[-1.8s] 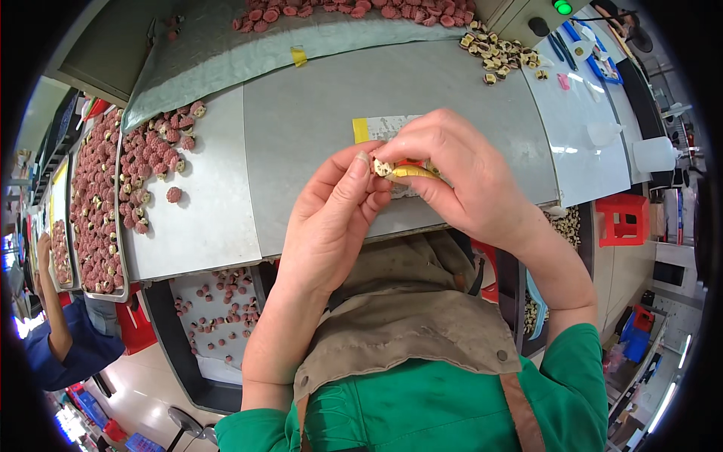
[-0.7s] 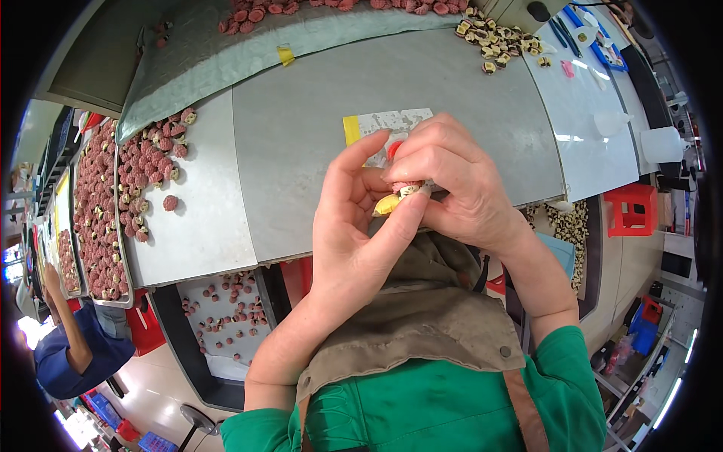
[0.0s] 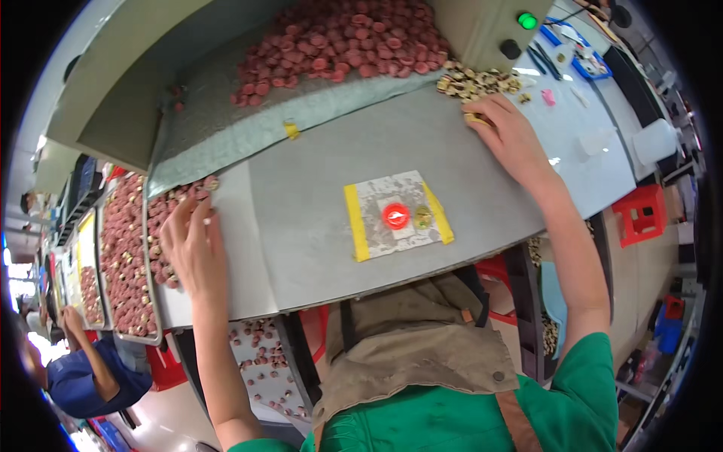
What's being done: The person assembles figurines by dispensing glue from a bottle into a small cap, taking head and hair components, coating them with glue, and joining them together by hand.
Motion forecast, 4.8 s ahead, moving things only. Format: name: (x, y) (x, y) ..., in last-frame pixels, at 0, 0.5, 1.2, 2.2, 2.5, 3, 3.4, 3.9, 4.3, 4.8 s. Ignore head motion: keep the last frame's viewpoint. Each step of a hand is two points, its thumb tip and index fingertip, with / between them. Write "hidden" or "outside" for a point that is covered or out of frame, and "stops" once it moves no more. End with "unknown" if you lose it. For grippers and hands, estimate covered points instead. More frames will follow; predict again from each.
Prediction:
pink hair piece: hidden hidden hidden (343, 237) (346, 241) (355, 238) (372, 242) (384, 248) (393, 248) hidden
cream and brown figurine head: hidden hidden (460, 172) (383, 227) (392, 223) (363, 240) (379, 243) (393, 250) (399, 252) hidden
left hand: (215, 218)/(209, 201) (256, 89)/(246, 83) (264, 126)/(257, 112) (324, 242)/(340, 214) (322, 244)/(339, 216) (343, 246)/(354, 221) (369, 260)/(362, 242) (375, 261)/(351, 212) (402, 261)/(380, 214) (234, 220)/(221, 198)
right hand: (476, 129)/(472, 109) (463, 173)/(455, 157) (477, 179)/(466, 169) (403, 230)/(386, 219) (402, 230)/(391, 216) (378, 248)/(368, 228) (389, 251)/(383, 234) (381, 271)/(380, 236) (391, 255)/(393, 242) (463, 139)/(459, 120)

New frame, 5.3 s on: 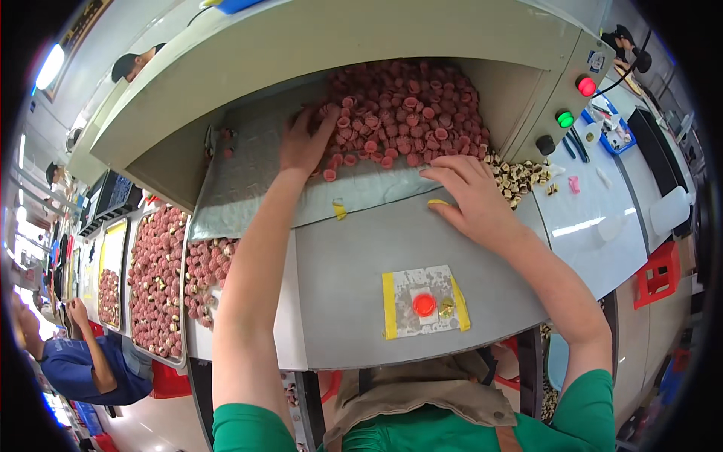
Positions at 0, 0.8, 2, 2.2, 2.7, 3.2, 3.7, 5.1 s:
pile of pink hair pieces: (401, 113) (401, 113) (380, 130) (377, 127) (364, 199) stops
pink hair piece: hidden hidden hidden hidden hidden (367, 303) (393, 322) (391, 323)
cream and brown figurine head: hidden hidden hidden hidden hidden (478, 263) (471, 280) (432, 314)
left hand: (338, 114)/(317, 104) (378, 124)/(372, 102) (331, 180)/(330, 157) (331, 183)/(330, 160) (311, 181)/(310, 162) (352, 307)/(362, 280) (372, 326)/(391, 302) (374, 329)/(388, 303)
right hand: (443, 205)/(435, 176) (506, 195)/(504, 181) (378, 125)/(402, 104) (376, 126)/(395, 104) (441, 133)/(434, 122) (481, 266)/(479, 251) (480, 289)/(470, 268) (449, 319)/(439, 307)

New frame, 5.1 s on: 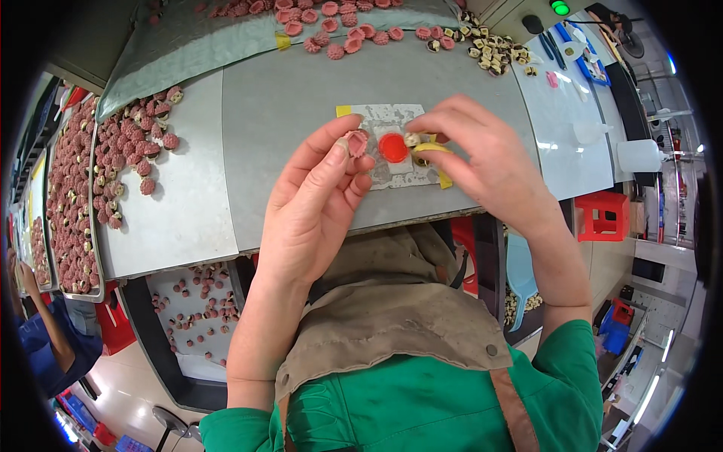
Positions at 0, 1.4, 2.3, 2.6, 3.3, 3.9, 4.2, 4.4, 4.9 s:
pink hair piece: (356, 144) (372, 146) (387, 151) (412, 172) (422, 180) hidden hidden hidden hidden
cream and brown figurine head: (412, 140) (404, 139) (399, 153) (422, 176) (427, 187) hidden hidden hidden hidden
left hand: (331, 148)/(349, 117) (350, 150)/(365, 122) (380, 165)/(381, 133) (407, 176)/(390, 126) (430, 195)/(404, 129) (139, 161)/(134, 147) (131, 149)/(129, 127) (232, 89)/(243, 72) unknown
right hand: (437, 148)/(424, 127) (420, 153)/(406, 133) (408, 174)/(404, 141) (410, 187)/(413, 151) (414, 191)/(424, 169) (467, 189)/(458, 172) (585, 190)/(586, 176) (628, 192)/(635, 189) (588, 122)/(588, 120)

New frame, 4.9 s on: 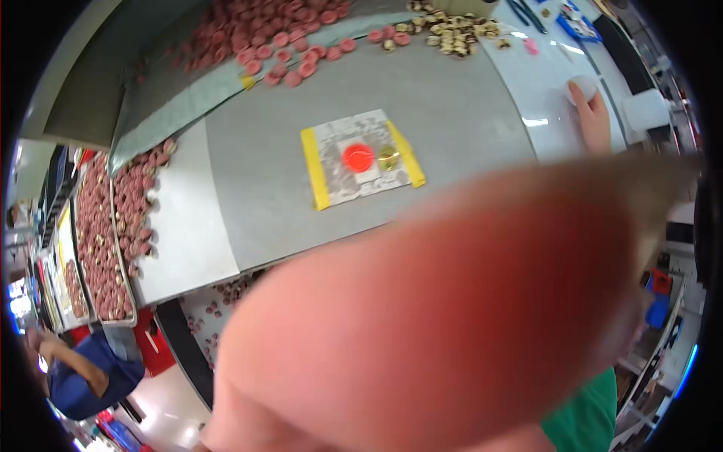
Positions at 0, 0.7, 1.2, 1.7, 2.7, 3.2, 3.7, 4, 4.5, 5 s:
small translucent glue bottle: (582, 88) (433, 155) (421, 154) (436, 148) (417, 161) (517, 109) (548, 100) (563, 97) (583, 92) (583, 92)
left hand: outside/(125, 204) (162, 404)/(124, 233) (156, 410)/(116, 235) (158, 435)/(106, 221) (161, 413)/(108, 250) (237, 244)/(216, 180) (221, 94)/(204, 86) (199, 92)/(200, 77) (237, 86)/(224, 68) (234, 87)/(235, 72)
right hand: (568, 84)/(569, 82) (444, 181)/(444, 142) (437, 178)/(437, 144) (450, 173)/(449, 138) (430, 183)/(431, 151) (500, 128)/(490, 103) (578, 80)/(583, 81) (574, 83)/(578, 96) (459, 67)/(457, 49) (426, 120)/(414, 95)

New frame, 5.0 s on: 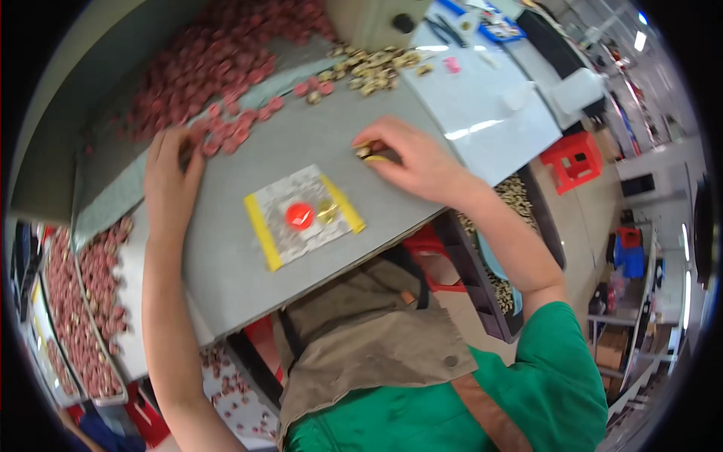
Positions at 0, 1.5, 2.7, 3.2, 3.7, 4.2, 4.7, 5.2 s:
pink hair piece: hidden (252, 243) (301, 252) (311, 251) hidden hidden hidden hidden
cream and brown figurine head: (364, 150) (294, 223) (311, 255) (318, 254) hidden hidden hidden hidden
pink hair piece: hidden hidden hidden hidden hidden hidden (230, 223) (256, 233)
cream and brown figurine head: hidden hidden hidden hidden hidden hidden (413, 140) (401, 155)
left hand: (193, 148)/(193, 132) (245, 254)/(246, 221) (295, 259)/(271, 218) (322, 261)/(279, 216) (132, 258)/(119, 242) (242, 152)/(227, 138) (235, 225)/(235, 204) (263, 245)/(273, 212)
right hand: (374, 162)/(361, 141) (312, 221)/(293, 211) (302, 278)/(295, 243) (310, 261)/(309, 246) (401, 154)/(394, 125) (377, 96)/(367, 86) (418, 139)/(406, 129) (400, 176)/(391, 165)

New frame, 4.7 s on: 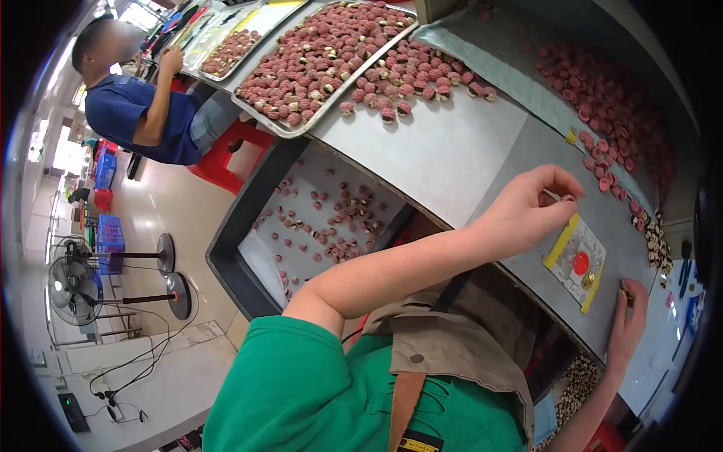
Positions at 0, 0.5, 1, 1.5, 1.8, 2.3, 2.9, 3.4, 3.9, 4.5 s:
pink hair piece: (568, 200) (567, 222) (564, 242) (563, 240) (554, 233) (568, 248) (589, 277) (581, 283) hidden hidden
cream and brown figurine head: (625, 294) (617, 291) (609, 288) (569, 264) (560, 253) (578, 258) (589, 286) (582, 289) hidden hidden
left hand: (576, 206)/(577, 197) (571, 233)/(577, 226) (559, 227)/(571, 228) (557, 229)/(570, 222) (546, 220)/(561, 213) (562, 236)/(569, 231) (582, 274)/(589, 241) (580, 296)/(591, 251) (473, 119)/(485, 102) (586, 173)/(593, 161)
right hand: (627, 296)/(629, 284) (608, 299)/(611, 288) (608, 300)/(616, 286) (575, 280)/(578, 262) (566, 265)/(568, 248) (577, 270)/(587, 250) (577, 287)/(596, 272) (573, 286)/(589, 280) (613, 290)/(627, 270) (624, 248)/(633, 239)

